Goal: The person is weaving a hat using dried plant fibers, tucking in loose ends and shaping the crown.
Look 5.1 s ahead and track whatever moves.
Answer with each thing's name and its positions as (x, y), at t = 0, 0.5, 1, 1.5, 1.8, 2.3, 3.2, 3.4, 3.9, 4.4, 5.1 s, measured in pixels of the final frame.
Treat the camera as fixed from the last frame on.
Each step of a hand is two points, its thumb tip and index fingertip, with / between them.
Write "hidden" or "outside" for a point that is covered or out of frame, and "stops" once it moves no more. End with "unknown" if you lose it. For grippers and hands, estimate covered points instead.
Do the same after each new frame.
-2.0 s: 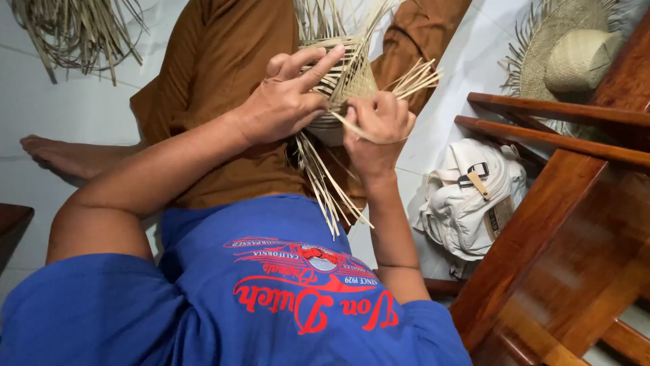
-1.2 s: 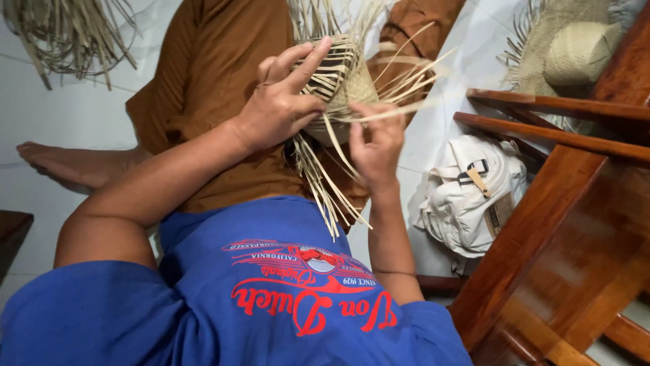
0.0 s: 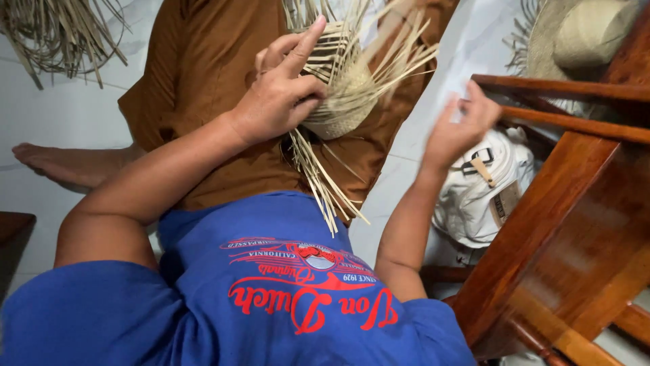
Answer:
partly woven straw hat with loose fiber ends: (335, 81) (335, 81) (338, 86) (340, 82) (339, 81) (337, 85) (341, 81) (345, 83) (354, 83) (360, 88) (366, 95)
left hand: (318, 97)/(316, 100) (326, 99)/(319, 94) (324, 98)/(332, 61) (323, 100)/(322, 96) (333, 95)/(329, 90) (324, 90)/(337, 52) (336, 87)/(331, 86) (336, 84)/(332, 70) (342, 90)/(342, 82) (346, 92)/(346, 88) (346, 92)/(352, 81)
right hand: (455, 96)/(469, 81) (346, 92)/(346, 84) (432, 90)/(429, 91) (338, 109)/(335, 99) (358, 88)/(355, 85) (464, 102)/(458, 101) (368, 83)/(362, 80) (408, 80)/(401, 85) (415, 91)/(408, 90) (386, 80)/(381, 81) (458, 89)/(462, 83)

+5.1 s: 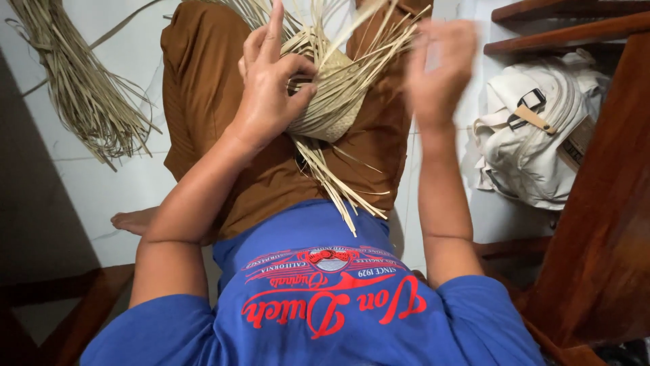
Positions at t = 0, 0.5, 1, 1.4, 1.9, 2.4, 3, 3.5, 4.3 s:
left hand: (310, 88)/(309, 76) (312, 87)/(302, 80) (307, 84)/(301, 36) (308, 80)/(311, 49) (315, 85)/(307, 70) (307, 74)/(299, 56) (314, 76)/(310, 67) (316, 80)/(309, 66) (311, 69)/(309, 41)
right hand: (424, 36)/(421, 28) (333, 66)/(323, 68) (428, 49)/(417, 45) (451, 53)/(445, 41) (336, 60)/(320, 53) (357, 46)/(352, 55) (438, 40)/(437, 28) (336, 57)/(325, 56) (482, 43)/(475, 46)

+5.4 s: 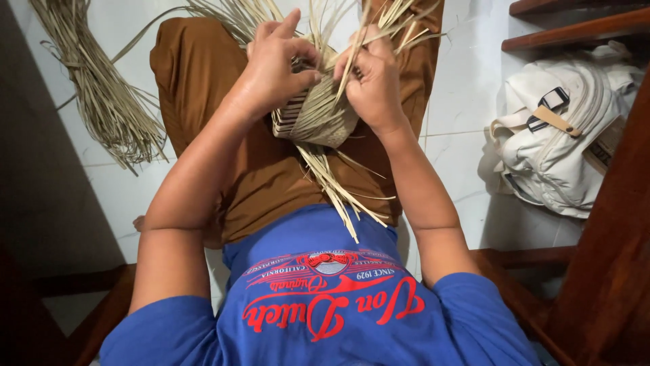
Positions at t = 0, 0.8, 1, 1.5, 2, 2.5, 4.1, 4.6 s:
left hand: (314, 81)/(313, 68) (309, 71)/(303, 68) (306, 70)/(305, 61) (309, 61)/(299, 48) (308, 58)/(308, 69) (315, 108)/(309, 71) (194, 14)/(194, 7) (160, 109)/(152, 94)
right hand: (347, 75)/(340, 80) (365, 56)/(365, 67) (437, 47)/(428, 52) (361, 125)/(361, 108) (348, 110)/(341, 120) (369, 118)/(369, 101) (487, 93)/(485, 81) (324, 159)/(313, 147)

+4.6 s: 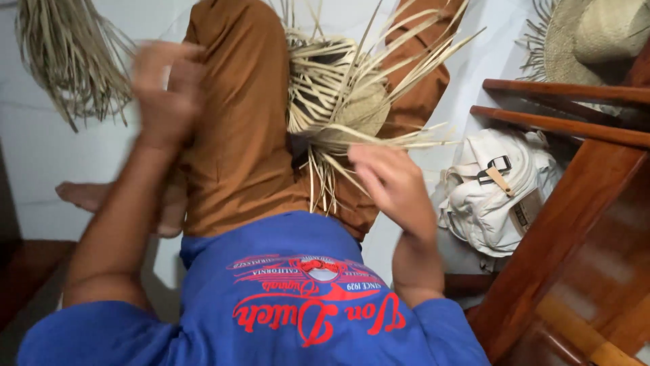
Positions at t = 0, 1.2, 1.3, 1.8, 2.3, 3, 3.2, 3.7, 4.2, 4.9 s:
partly woven straw hat with loose fiber ends: (337, 97) (306, 99) (308, 101) (313, 101) (314, 97) (327, 96) (329, 95) (333, 95) (334, 95) (335, 101)
left hand: (194, 73)/(194, 55) (235, 18)/(249, 19) (259, 67)/(263, 41) (293, 132)/(294, 127) (300, 127)/(297, 117) (313, 124)/(313, 119) (316, 121)/(315, 113) (317, 116)/(314, 114) (323, 113)/(316, 110) (327, 117)/(323, 111)
right hand: (362, 172)/(356, 159) (335, 125)/(333, 101) (333, 127)/(327, 110) (312, 140)/(303, 134) (324, 120)/(320, 114) (376, 109)/(369, 106) (344, 119)/(338, 113) (337, 122)/(326, 116) (390, 91)/(390, 96) (352, 106)/(350, 105)

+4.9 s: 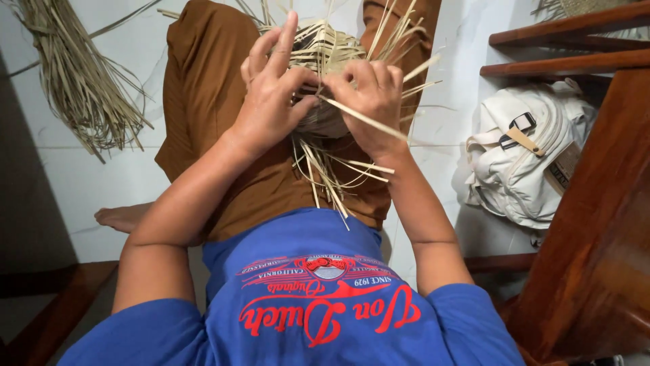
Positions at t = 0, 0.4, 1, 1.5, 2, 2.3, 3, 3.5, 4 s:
left hand: (314, 97)/(307, 91) (313, 94)/(307, 83) (312, 95)/(310, 89) (316, 86)/(302, 71) (313, 88)/(312, 83) (317, 85)/(315, 82) (318, 80)/(318, 67) (321, 86)/(313, 73) (319, 85)/(314, 72)
right hand: (330, 78)/(328, 77) (378, 60)/(372, 65) (336, 84)/(318, 78) (366, 63)/(368, 74) (334, 72)/(331, 78) (342, 66)/(338, 69) (360, 56)/(351, 43) (345, 58)/(341, 56) (344, 63)/(348, 66)

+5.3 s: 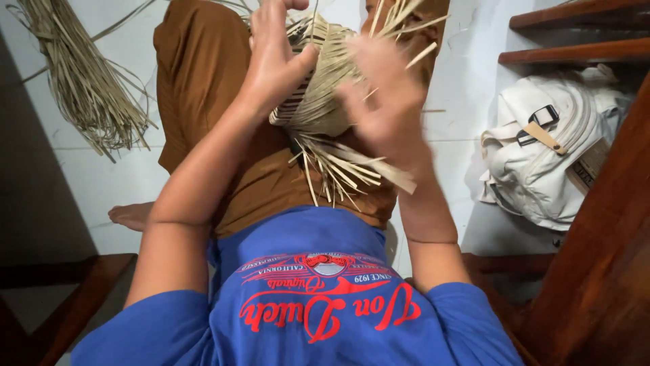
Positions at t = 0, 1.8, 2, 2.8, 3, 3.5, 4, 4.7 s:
partly woven straw hat with loose fiber ends: (318, 77) (310, 81) (308, 84) (296, 84) (294, 82) (287, 81) stops
right hand: (351, 73)/(360, 34) (305, 100)/(333, 46) (307, 98)/(331, 45) (312, 91)/(326, 49) (323, 65)/(325, 57) (321, 64)/(329, 66) (314, 65)/(323, 64) (312, 58)/(317, 60)

